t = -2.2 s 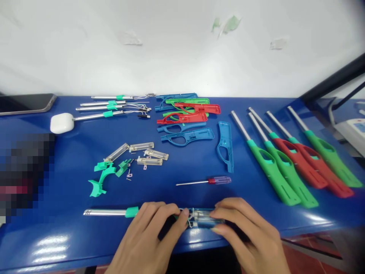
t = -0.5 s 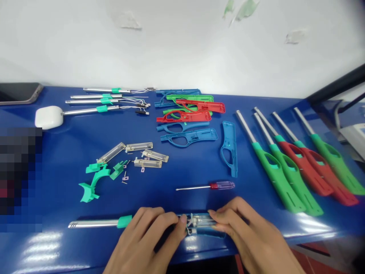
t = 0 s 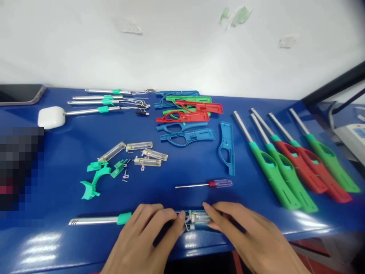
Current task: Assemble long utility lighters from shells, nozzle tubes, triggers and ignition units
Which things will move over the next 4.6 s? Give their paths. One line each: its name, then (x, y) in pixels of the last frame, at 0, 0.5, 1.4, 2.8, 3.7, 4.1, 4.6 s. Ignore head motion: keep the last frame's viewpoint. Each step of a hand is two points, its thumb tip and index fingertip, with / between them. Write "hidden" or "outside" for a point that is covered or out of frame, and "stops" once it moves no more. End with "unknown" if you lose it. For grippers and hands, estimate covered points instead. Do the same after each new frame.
blue lighter body with metal nozzle tube: (177, 218) (176, 217) (176, 216) (161, 222) stops
blue lighter cover shell: (226, 147) (226, 147) (226, 147) (226, 147) (226, 147) (228, 160) (213, 206)
left hand: (161, 227)/(186, 221) (167, 230)/(185, 219) (161, 225)/(186, 219) (135, 211)/(151, 206) (38, 207)/(58, 193) (40, 211)/(60, 195) outside/(120, 255)
right hand: (230, 226)/(205, 208) (234, 237)/(207, 219) (210, 216)/(208, 224) (245, 222)/(246, 244) (245, 148)/(218, 141) (241, 150)/(223, 152) (242, 237)/(215, 203)

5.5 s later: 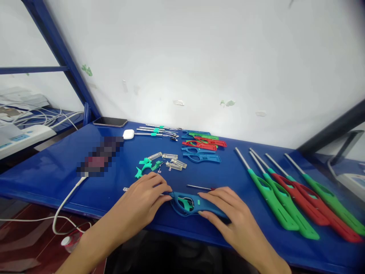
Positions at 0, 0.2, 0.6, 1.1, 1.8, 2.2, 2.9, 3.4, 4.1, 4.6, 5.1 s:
blue lighter body with metal nozzle tube: (176, 201) (175, 201) (174, 202) (174, 202) (174, 202) (177, 205) (182, 200) (191, 203) (192, 205) (193, 207) (190, 200)
blue lighter cover shell: (197, 205) (195, 205) (194, 206) (194, 206) (194, 207) (194, 209) (202, 208) (208, 209) (207, 212) (208, 213) (211, 209)
left hand: (169, 193)/(172, 195) (168, 195)/(171, 197) (167, 195)/(169, 198) (166, 198)/(168, 200) (167, 200)/(173, 201) (171, 206)/(175, 200) (184, 204)/(193, 207) (190, 209)/(200, 209) (194, 205)/(202, 198) (194, 203)/(203, 207) (178, 196)/(187, 180)
right hand: (203, 211)/(198, 196) (201, 212)/(197, 197) (201, 212)/(194, 199) (201, 212)/(195, 199) (199, 212)/(194, 201) (200, 212)/(198, 203) (204, 215)/(200, 205) (206, 214)/(201, 202) (205, 217)/(200, 205) (206, 218)/(200, 207) (211, 212)/(203, 209)

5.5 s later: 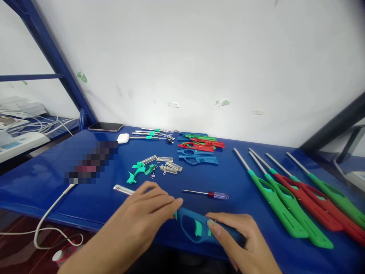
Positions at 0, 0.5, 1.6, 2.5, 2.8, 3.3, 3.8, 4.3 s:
blue lighter body with metal nozzle tube: (182, 217) (186, 214) (184, 206) (183, 212) (183, 214) (180, 209) stops
blue lighter cover shell: (205, 227) (208, 224) (209, 213) (210, 215) (210, 217) (200, 215) stops
left hand: (169, 208)/(186, 201) (174, 210)/(188, 204) (174, 208)/(185, 194) (164, 206)/(170, 214) (162, 212)/(163, 227) (165, 204)/(168, 207) (137, 172)/(140, 174) (144, 172)/(146, 176)
right hand: (210, 221)/(208, 214) (212, 213)/(206, 218) (209, 216)/(202, 210) (211, 221)/(208, 213) (211, 222)/(209, 212) (206, 222)/(198, 210) (225, 206)/(217, 195) (226, 207)/(216, 195)

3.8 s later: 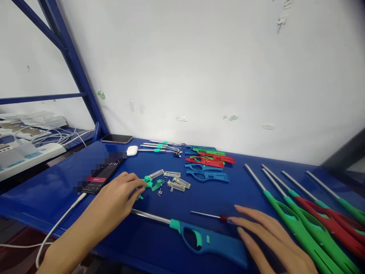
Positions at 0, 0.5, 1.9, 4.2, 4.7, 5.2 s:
blue lighter body with metal nozzle tube: (189, 234) (189, 234) (196, 240) (179, 232) (177, 232) (176, 231)
blue lighter cover shell: (213, 243) (213, 243) (218, 241) (201, 243) (194, 239) (194, 239)
small screwdriver with purple and red handle: (221, 218) (224, 218) (226, 219) hidden hidden (261, 246)
left hand: (145, 187)/(148, 189) (152, 188)/(154, 191) (168, 198)/(168, 200) (218, 252)/(242, 237) (232, 251)/(248, 230) (221, 249)/(245, 238)
right hand: (241, 234)/(230, 219) (243, 235)/(230, 219) (240, 249)/(234, 238) unknown

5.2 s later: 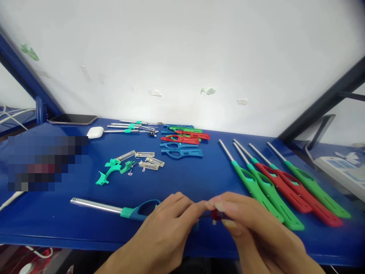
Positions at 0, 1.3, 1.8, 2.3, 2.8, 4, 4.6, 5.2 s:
blue lighter body with metal nozzle tube: (144, 211) (137, 211) (137, 210) (135, 208) (132, 206) (134, 204) (133, 204) (136, 202)
blue lighter cover shell: (163, 215) (169, 214) (170, 213) (167, 209) (168, 205) (166, 202) (165, 202) (168, 199)
small screwdriver with purple and red handle: (215, 215) (206, 203) (211, 204) (208, 207) (197, 185) (183, 185) (187, 185) (192, 178)
left hand: (187, 218)/(209, 205) (184, 223)/(192, 211) (187, 221)/(192, 210) (176, 219)/(185, 217) (177, 210)/(184, 202) (179, 212)/(186, 199) (179, 208)/(186, 199) (181, 205)/(188, 197)
right hand: (222, 213)/(214, 214) (210, 199)/(197, 197) (223, 181)/(211, 196) (185, 207)/(188, 214) (205, 173)/(184, 162) (197, 172)/(179, 161) (192, 179)/(181, 170) (203, 169)/(183, 161)

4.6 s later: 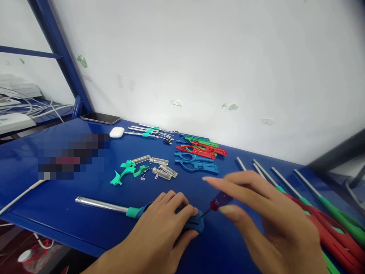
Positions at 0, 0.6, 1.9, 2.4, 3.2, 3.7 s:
small screwdriver with purple and red handle: (214, 205) (217, 197) hidden (221, 197) (222, 195) (218, 195)
left hand: (189, 227)/(199, 218) (193, 225)/(201, 216) (192, 224)/(202, 212) (188, 221)/(199, 208) (186, 222)/(198, 211) (188, 223)/(199, 211)
right hand: (219, 199)/(207, 186) (229, 189)/(208, 176) unknown

